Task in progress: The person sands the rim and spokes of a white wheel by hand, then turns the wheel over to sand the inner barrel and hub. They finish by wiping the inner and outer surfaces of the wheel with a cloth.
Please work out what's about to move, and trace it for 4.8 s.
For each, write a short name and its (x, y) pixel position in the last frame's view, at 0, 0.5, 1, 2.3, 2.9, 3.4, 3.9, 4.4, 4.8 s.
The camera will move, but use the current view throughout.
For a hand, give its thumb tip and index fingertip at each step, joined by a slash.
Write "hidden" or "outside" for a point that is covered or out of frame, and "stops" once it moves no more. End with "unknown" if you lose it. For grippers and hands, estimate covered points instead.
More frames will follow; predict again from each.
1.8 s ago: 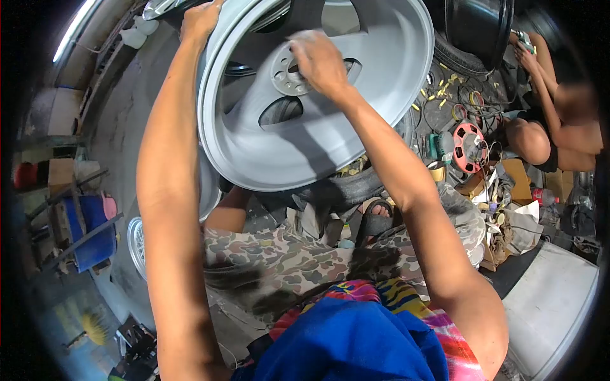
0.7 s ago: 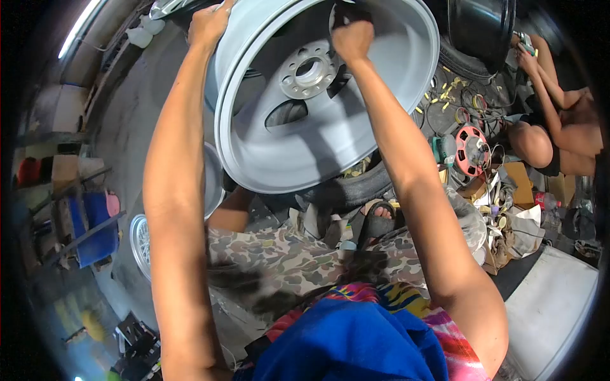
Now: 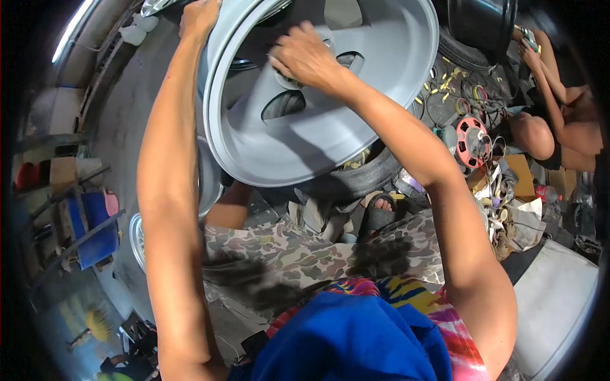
small piece of sandpaper: (278, 52) hidden hidden (273, 108) (311, 99) (320, 87) (341, 63) (361, 47) (362, 43)
right hand: (281, 65)/(277, 53) (258, 55)/(261, 50) (258, 74)/(261, 71) (291, 122)/(286, 118) (309, 92)/(305, 94) (328, 77)/(322, 79) (345, 55)/(337, 59) (354, 45)/(349, 49) (355, 42)/(351, 46)

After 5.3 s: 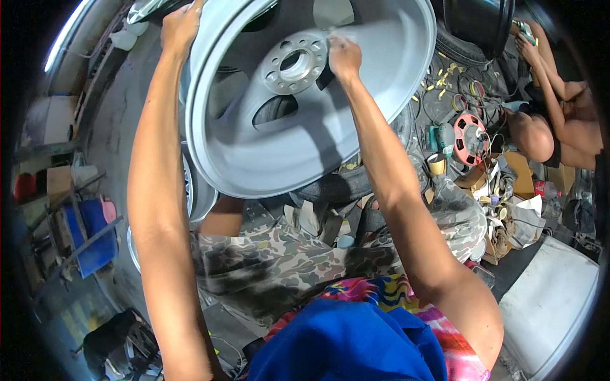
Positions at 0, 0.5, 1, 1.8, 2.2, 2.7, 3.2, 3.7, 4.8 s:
small piece of sandpaper: (335, 39) (352, 59) (350, 63) (334, 59) (335, 52) (334, 62) (326, 86) (345, 60) (292, 123)
right hand: (336, 35)/(335, 35) (357, 67)/(357, 66) (355, 74)/(357, 74) (335, 55)/(332, 56) (336, 48)/(335, 50) (339, 56)/(332, 59) (329, 82)/(322, 79) (341, 68)/(344, 65) (301, 122)/(303, 122)

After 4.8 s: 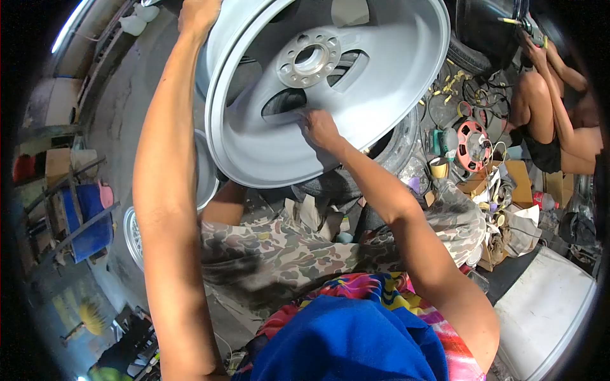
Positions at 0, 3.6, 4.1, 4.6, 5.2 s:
small piece of sandpaper: (299, 117) hidden hidden (248, 108) (262, 108)

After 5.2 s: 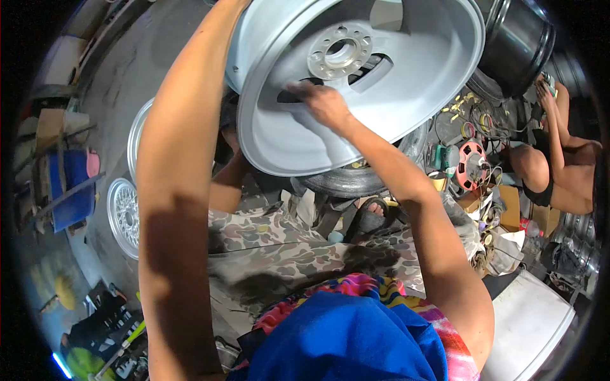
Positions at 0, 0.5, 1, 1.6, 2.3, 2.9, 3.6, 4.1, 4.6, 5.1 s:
small piece of sandpaper: (277, 94) (286, 96) (280, 100) (302, 92) (298, 30) hidden hidden hidden (383, 5) (386, 16)

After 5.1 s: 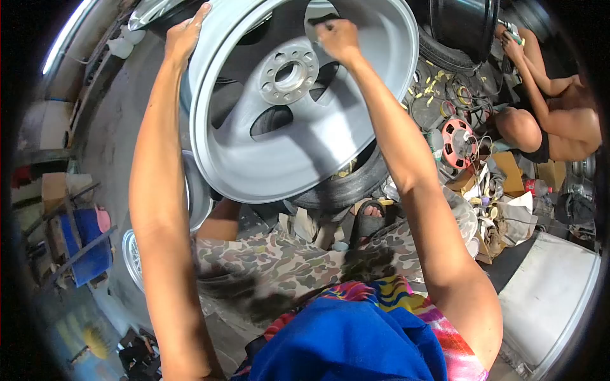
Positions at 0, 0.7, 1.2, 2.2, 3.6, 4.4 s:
white five-spoke wheel: (296, 85) (297, 85) (297, 85) (298, 89) (302, 85) (308, 89)
small piece of sandpaper: (321, 26) (255, 80) (303, 41) (254, 89) (321, 129) (378, 75)
right hand: (312, 29)/(312, 31) (262, 89)/(267, 84) (289, 55)/(291, 52) (253, 83)/(247, 82) (317, 137)/(316, 134) (386, 96)/(369, 83)

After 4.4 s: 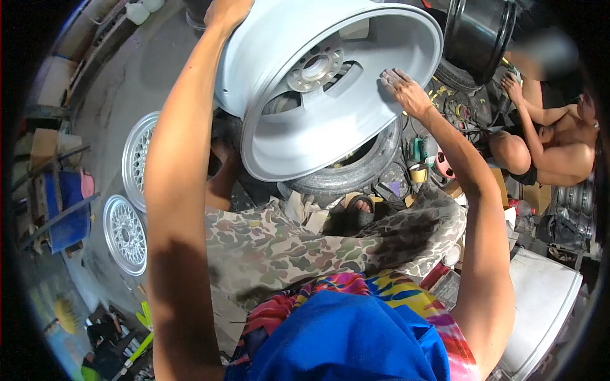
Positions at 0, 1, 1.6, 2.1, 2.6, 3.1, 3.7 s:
white five-spoke wheel: (324, 78) (355, 118) stops
small piece of sandpaper: (389, 78) (476, 155) (474, 167) (472, 176) hidden hidden hidden
off-white cloth rag: (291, 210) (291, 210) (289, 204) (350, 219) (384, 290) (359, 218) (396, 181)
left hand: outside/(245, 2) (314, 89)/(312, 77) (301, 223)/(294, 210) (344, 217)/(323, 210) (402, 296)/(387, 278) (280, 216)/(270, 207) (421, 212)/(429, 190)
right hand: (392, 98)/(379, 84) (481, 159)/(479, 148) (424, 252)/(419, 243) (474, 167)/(465, 165) (313, 237)/(301, 222) (445, 175)/(423, 164) (422, 178)/(417, 153)

